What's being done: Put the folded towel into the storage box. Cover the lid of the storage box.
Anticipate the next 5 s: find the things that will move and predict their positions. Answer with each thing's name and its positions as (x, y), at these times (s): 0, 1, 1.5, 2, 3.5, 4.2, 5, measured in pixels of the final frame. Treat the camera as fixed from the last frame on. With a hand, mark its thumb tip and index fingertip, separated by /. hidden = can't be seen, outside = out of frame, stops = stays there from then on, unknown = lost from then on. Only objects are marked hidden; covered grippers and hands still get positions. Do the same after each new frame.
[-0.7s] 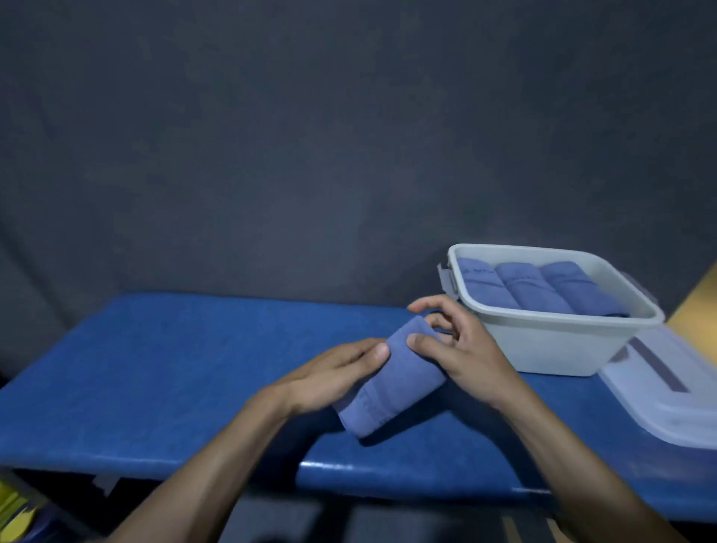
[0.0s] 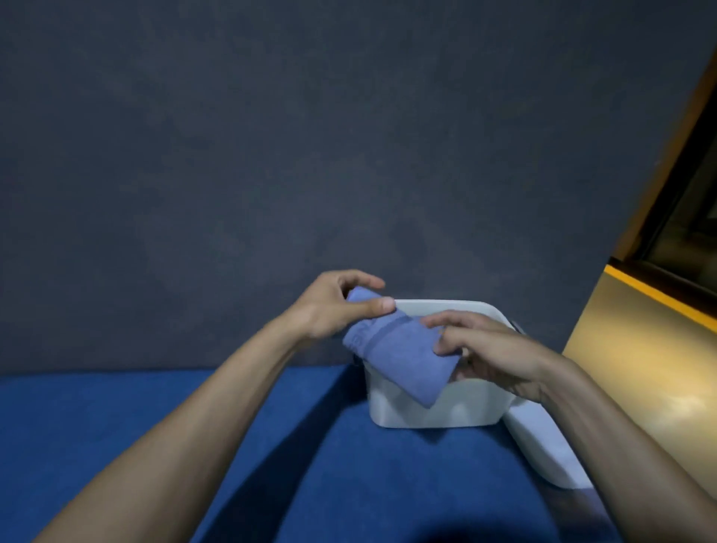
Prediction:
white box lid with grey handle: (549, 439) (549, 439) (549, 439) (549, 439) (557, 418) (620, 283) (450, 314)
left hand: (390, 307)/(384, 290) (369, 297)/(377, 289) (385, 339)/(387, 322) (381, 368)/(383, 338) (431, 338)/(427, 337) (391, 323)/(402, 323) (375, 311)/(364, 327)
right hand: (431, 344)/(415, 330) (402, 307)/(405, 321) (391, 351)/(382, 315) (380, 372)/(381, 318) (554, 396)/(589, 405) (640, 244)/(646, 218) (438, 272)/(429, 268)

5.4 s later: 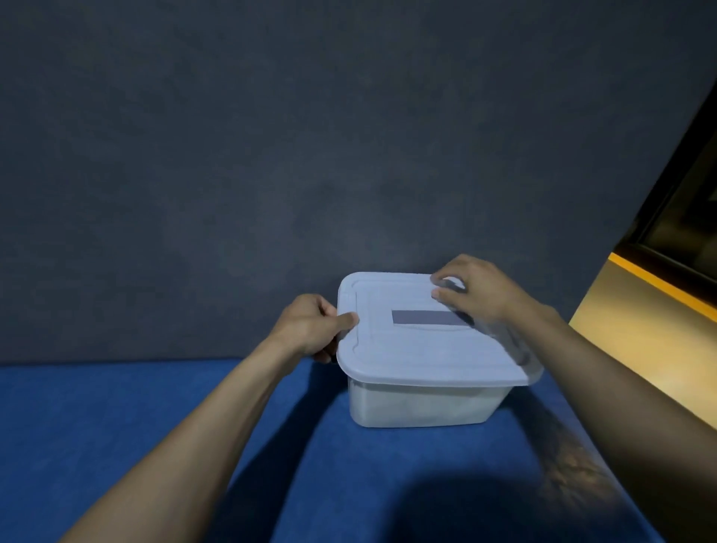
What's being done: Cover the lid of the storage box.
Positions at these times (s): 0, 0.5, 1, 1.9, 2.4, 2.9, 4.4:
white box lid with grey handle: (435, 326) (433, 331) (412, 351) (228, 402) (224, 409) (224, 409) (179, 446)
white plastic storage box: (429, 392) (429, 392) (406, 420) (207, 506) (200, 518) (201, 516) outside
left hand: (355, 316)/(340, 327) (357, 323)/(342, 339) (328, 342)/(310, 345) (137, 389)/(103, 411) (134, 397)/(108, 423) (135, 402)/(103, 412) (100, 435)/(95, 385)
right hand: (435, 292)/(436, 287) (464, 301)/(452, 291) (450, 314)/(438, 305) (338, 335)/(354, 347) (323, 356)/(350, 374) (319, 365)/(362, 371) (286, 399)/(325, 358)

